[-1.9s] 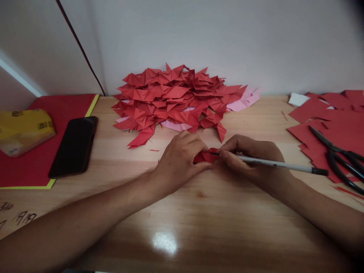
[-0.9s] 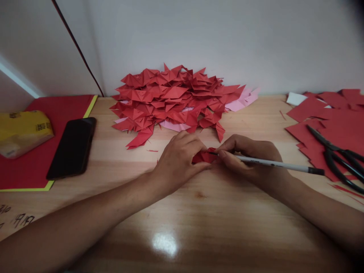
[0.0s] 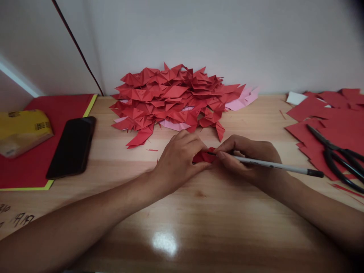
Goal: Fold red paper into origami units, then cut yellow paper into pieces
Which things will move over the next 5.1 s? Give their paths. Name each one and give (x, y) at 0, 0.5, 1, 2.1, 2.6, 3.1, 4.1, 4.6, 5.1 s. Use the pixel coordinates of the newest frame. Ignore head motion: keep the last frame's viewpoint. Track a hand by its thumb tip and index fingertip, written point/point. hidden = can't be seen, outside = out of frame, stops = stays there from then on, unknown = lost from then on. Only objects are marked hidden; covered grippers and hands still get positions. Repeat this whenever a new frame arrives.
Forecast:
white pen with black end: (265, 163) (264, 163) (272, 160) (268, 162) (268, 162) (279, 157) (254, 150) (256, 138) (256, 138)
red origami unit: (204, 156) (204, 156) (205, 156) (205, 155) (204, 156) (208, 153) (206, 146) (209, 142) (173, 64)
left hand: (214, 163)/(207, 155) (213, 163)/(208, 155) (213, 163)/(207, 156) (213, 163)/(208, 155) (213, 162)/(207, 155) (213, 163)/(207, 152) (213, 157)/(210, 140) (216, 156)/(210, 136) (180, 74)/(175, 59)
right hand: (218, 154)/(220, 158) (217, 154)/(218, 158) (222, 151)/(224, 157) (219, 153)/(222, 158) (220, 153)/(223, 159) (232, 138)/(228, 136) (229, 134)/(227, 133) (241, 123)/(235, 120) (243, 124)/(235, 123)

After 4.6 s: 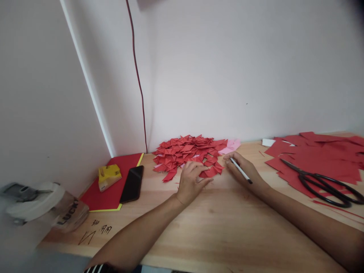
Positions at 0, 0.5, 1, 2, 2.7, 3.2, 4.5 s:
red origami unit: (209, 172) (187, 139) (186, 143) hidden hidden hidden hidden
black smartphone: (133, 184) (133, 184) (133, 184) (132, 186) (142, 176) stops
yellow paper sheet: (140, 159) (140, 159) (140, 159) (140, 159) (140, 159) (135, 177) (134, 175)
left hand: (214, 180)/(210, 169) (190, 142)/(187, 137) (187, 149)/(185, 141) (127, 201)/(120, 192) (148, 185)/(134, 173) (130, 202)/(125, 195) (112, 205)/(117, 203)

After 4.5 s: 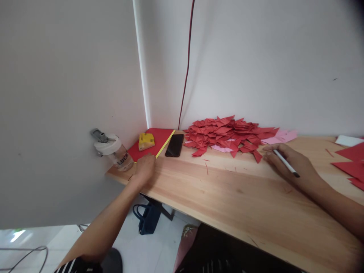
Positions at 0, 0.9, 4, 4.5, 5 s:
white pen with black end: (286, 163) (285, 163) (326, 164) stops
yellow paper sheet: (164, 146) (163, 146) (221, 172) (243, 207) (243, 204)
left hand: (149, 161)/(152, 161) (146, 167)/(149, 169) (229, 125)/(225, 137) unknown

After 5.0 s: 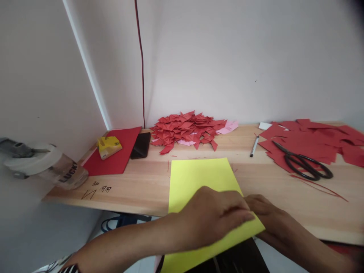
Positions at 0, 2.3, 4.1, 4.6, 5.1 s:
yellow paper sheet: (205, 193) (193, 173) (197, 180) (200, 182) (202, 183)
yellow paper sheet: hidden (213, 197) hidden hidden (339, 265)
left hand: (252, 214)/(249, 225) (184, 194)/(185, 200) (179, 210)/(190, 204) (182, 209)/(190, 215) (182, 211)/(189, 214)

